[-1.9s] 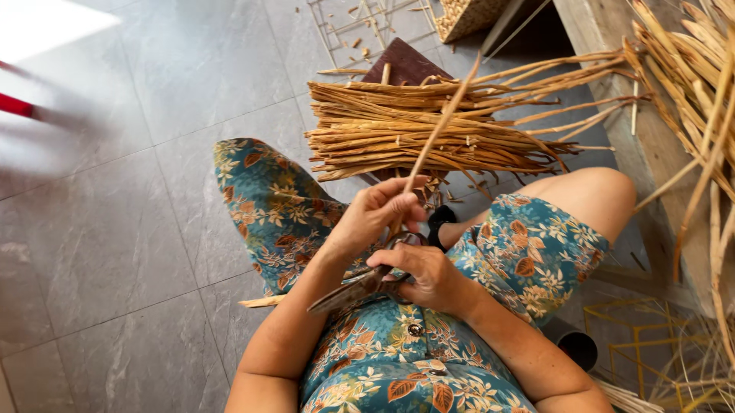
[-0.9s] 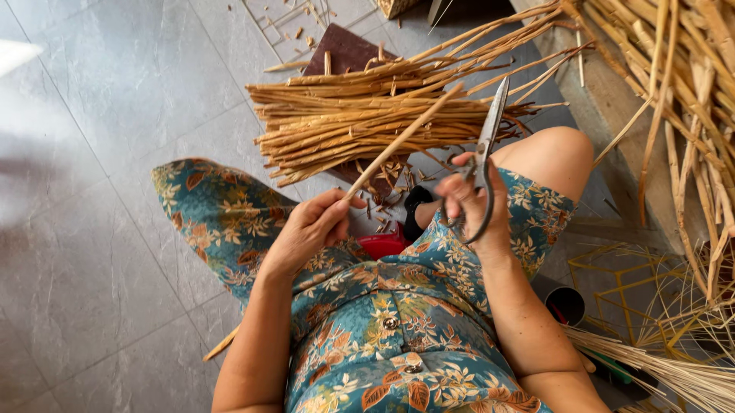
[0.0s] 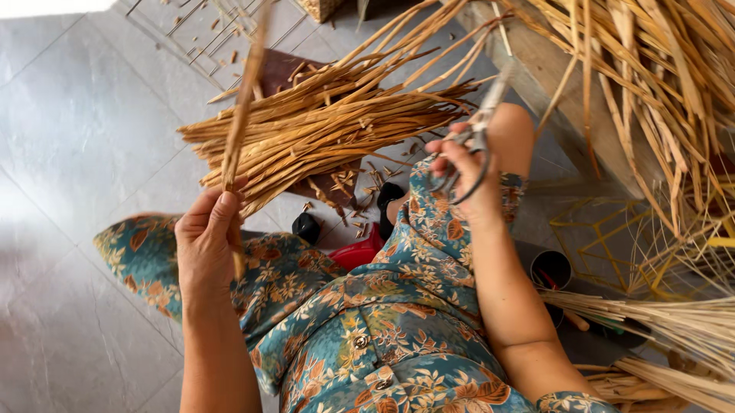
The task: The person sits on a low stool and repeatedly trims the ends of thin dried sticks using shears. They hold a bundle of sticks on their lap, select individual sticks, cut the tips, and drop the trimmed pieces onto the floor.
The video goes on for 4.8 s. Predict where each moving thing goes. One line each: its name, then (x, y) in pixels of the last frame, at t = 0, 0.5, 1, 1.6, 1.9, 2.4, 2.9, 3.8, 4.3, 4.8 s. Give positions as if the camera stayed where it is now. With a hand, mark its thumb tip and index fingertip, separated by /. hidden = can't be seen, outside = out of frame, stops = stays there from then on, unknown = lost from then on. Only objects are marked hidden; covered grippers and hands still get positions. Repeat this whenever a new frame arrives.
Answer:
metal shears: (477, 135) (432, 145) (444, 163) (440, 127) (431, 128) (432, 126) (354, 136) (362, 137) (364, 193) (329, 223)
thin dried stick: (235, 143) (411, 67) hidden hidden hidden hidden hidden hidden hidden hidden
thin dried stick: hidden hidden hidden hidden hidden (307, 159) (314, 159) (231, 193) (275, 297) (314, 252)
left hand: (229, 194)/(239, 182) (390, 117)/(398, 60) outside (271, 145)/(268, 139) (271, 144)/(267, 140) (232, 179)/(234, 173) (264, 185)/(262, 179) (115, 228)/(74, 213) (240, 224)/(240, 206) (296, 218)/(291, 213)
right hand: (451, 143)/(455, 128) (415, 154)/(417, 142) (428, 142)/(425, 139) (421, 141)/(423, 129) (413, 143)/(415, 132) (410, 151)/(418, 124) (347, 151)/(348, 127) (354, 148)/(355, 122) (349, 222)/(351, 169) (321, 270)/(322, 204)

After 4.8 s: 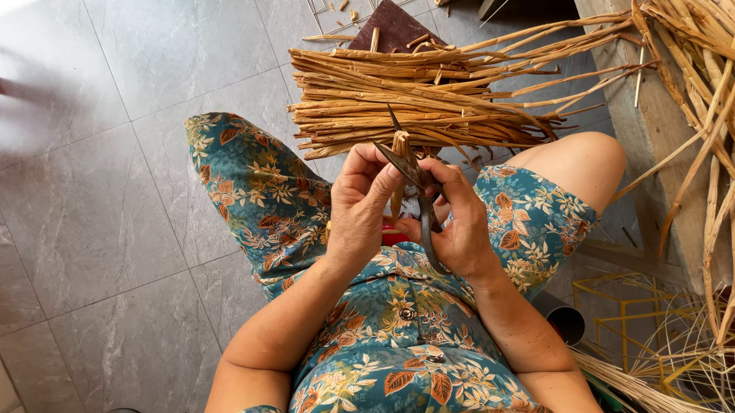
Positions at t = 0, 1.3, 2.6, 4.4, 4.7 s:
metal shears: (419, 186) (371, 206) (453, 172) (648, 155) (661, 142)
thin dried stick: (396, 206) (306, 197) (360, 202) hidden hidden
left hand: (396, 167)/(391, 161) (174, 130)/(109, 100) (373, 184)/(389, 181) outside (684, 9)/(675, 13)
right hand: (392, 227)/(421, 165) (375, 220)/(380, 191) (437, 191)/(435, 171) (626, 139)/(635, 127) (631, 145)/(640, 129)

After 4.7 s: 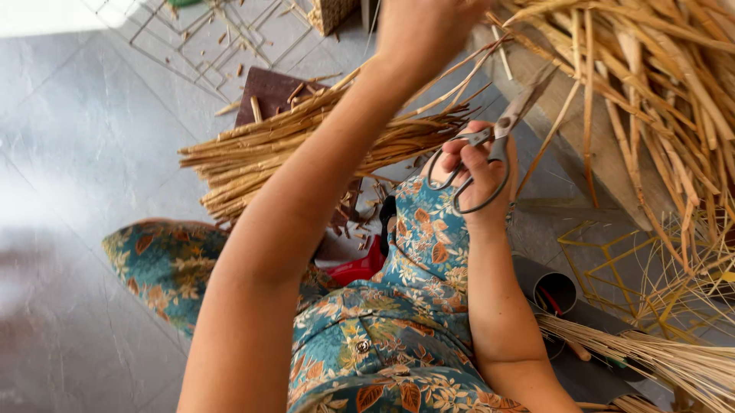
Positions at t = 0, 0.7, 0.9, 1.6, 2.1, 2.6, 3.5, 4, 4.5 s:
metal shears: (496, 135) (454, 126) (447, 128) (434, 142) (359, 201) (293, 273) (266, 287) (279, 284) (258, 340)
thin dried stick: hidden hidden hidden (283, 152) (181, 329) (235, 323) (263, 321) (245, 323) (253, 381)
left hand: (470, 6)/(466, 11) (238, 136)/(237, 134) (229, 131)/(228, 127) (222, 185)/(220, 173) (110, 362)/(96, 346) (194, 298)/(192, 282) (231, 285)/(227, 284) (191, 294)/(190, 290) (185, 259)/(181, 237)
right hand: (469, 148)/(477, 127) (429, 142)/(436, 121) (420, 143)/(427, 123) (404, 159)/(414, 134) (338, 226)/(340, 195) (289, 305)/(279, 256) (269, 336)/(262, 275) (277, 313)/(271, 272) (270, 334)/(246, 326)

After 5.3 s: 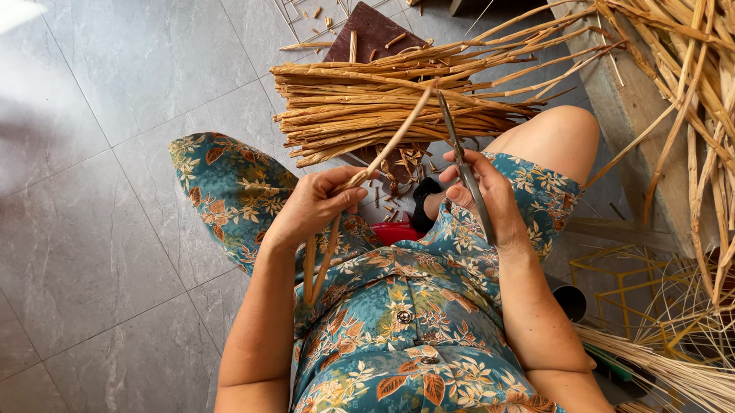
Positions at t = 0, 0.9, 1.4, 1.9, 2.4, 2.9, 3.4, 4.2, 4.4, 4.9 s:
metal shears: (464, 166) (429, 175) outside outside (651, 127) (638, 121) (467, 137) (384, 181) (390, 183) (399, 182)
thin dried stick: (322, 273) (397, 247) (650, 84) hidden hidden hidden hidden hidden hidden hidden
thick dried stick: (404, 85) (404, 85) (404, 85) (404, 85) (404, 85) (388, 73) (394, 130) (402, 204) (402, 211) (403, 223)
left hand: (366, 191)/(375, 177) (318, 147)/(328, 122) (312, 152)/(318, 134) (324, 145)/(326, 134) (313, 61)/(319, 79) (296, 45)/(303, 55) (323, 117)/(341, 96) (355, 168)/(367, 160) (353, 167)/(368, 159) (364, 171)/(379, 163)
right hand: (451, 191)/(450, 158) (408, 204)/(411, 173) outside outside (623, 111)/(640, 102) (602, 108)/(625, 96) (443, 156)/(466, 117) (375, 229)/(391, 161) (380, 223)/(398, 165) (383, 220)/(403, 170)

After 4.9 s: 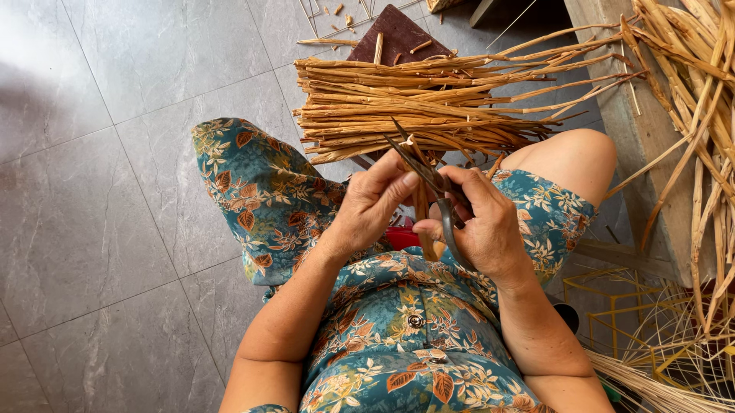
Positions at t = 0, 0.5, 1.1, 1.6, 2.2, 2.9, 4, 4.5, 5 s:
metal shears: (436, 189) (448, 195) (377, 267) (471, 221) (524, 181) (548, 169) (548, 169) (524, 163) (518, 161)
thick dried stick: (425, 229) (420, 218) (385, 244) (353, 231) (357, 227) (411, 91) hidden hidden hidden
left hand: (409, 175)/(422, 169) (384, 160)/(399, 158) (387, 148)/(400, 136) (399, 173)/(410, 151) (410, 201)/(425, 188) (331, 86)/(351, 88) (460, 37)/(458, 29) (368, 104)/(369, 100) (367, 99)/(366, 96)
right hand: (416, 225)/(441, 177) (419, 218)/(434, 179) (390, 263)/(389, 240) (445, 228)/(456, 189) (506, 202)/(502, 179) (547, 166)/(526, 163) (544, 165)/(524, 167) (521, 158)/(504, 158) (515, 157)/(500, 158)

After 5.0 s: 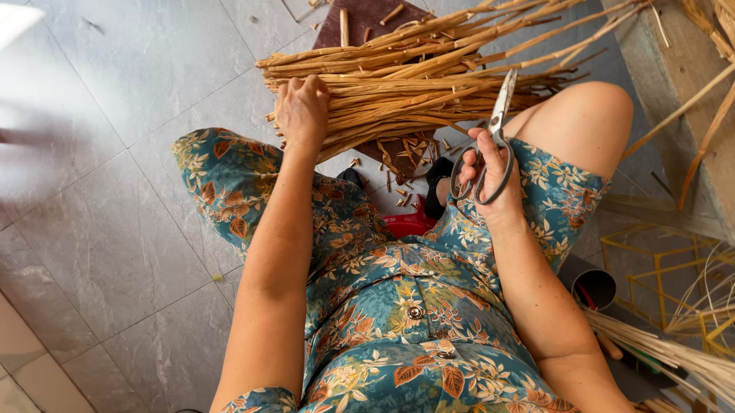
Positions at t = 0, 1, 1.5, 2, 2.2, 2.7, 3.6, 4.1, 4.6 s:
metal shears: (493, 138) (432, 179) (455, 179) (440, 215) (419, 214) (428, 212) (444, 209) (459, 202) (395, 301)
thin dried stick: hidden (405, 205) (347, 210) (360, 261) (392, 249) (412, 242) (413, 235) (388, 215) (418, 218)
left hand: (323, 91)/(321, 88) (383, 201)/(375, 179) (285, 205)/(262, 180) (325, 202)/(323, 183) (368, 201)/(368, 185) (394, 196)/(392, 188) (383, 198)/(384, 192) (240, 194)/(234, 171) (427, 178)/(435, 155)
right hand: (486, 134)/(474, 135) (412, 198)/(423, 168) (438, 190)/(456, 155) (412, 244)/(436, 183) (403, 259)/(422, 196) (409, 253)/(432, 193) (413, 249)/(428, 199) (457, 204)/(469, 188) (411, 290)/(405, 274)

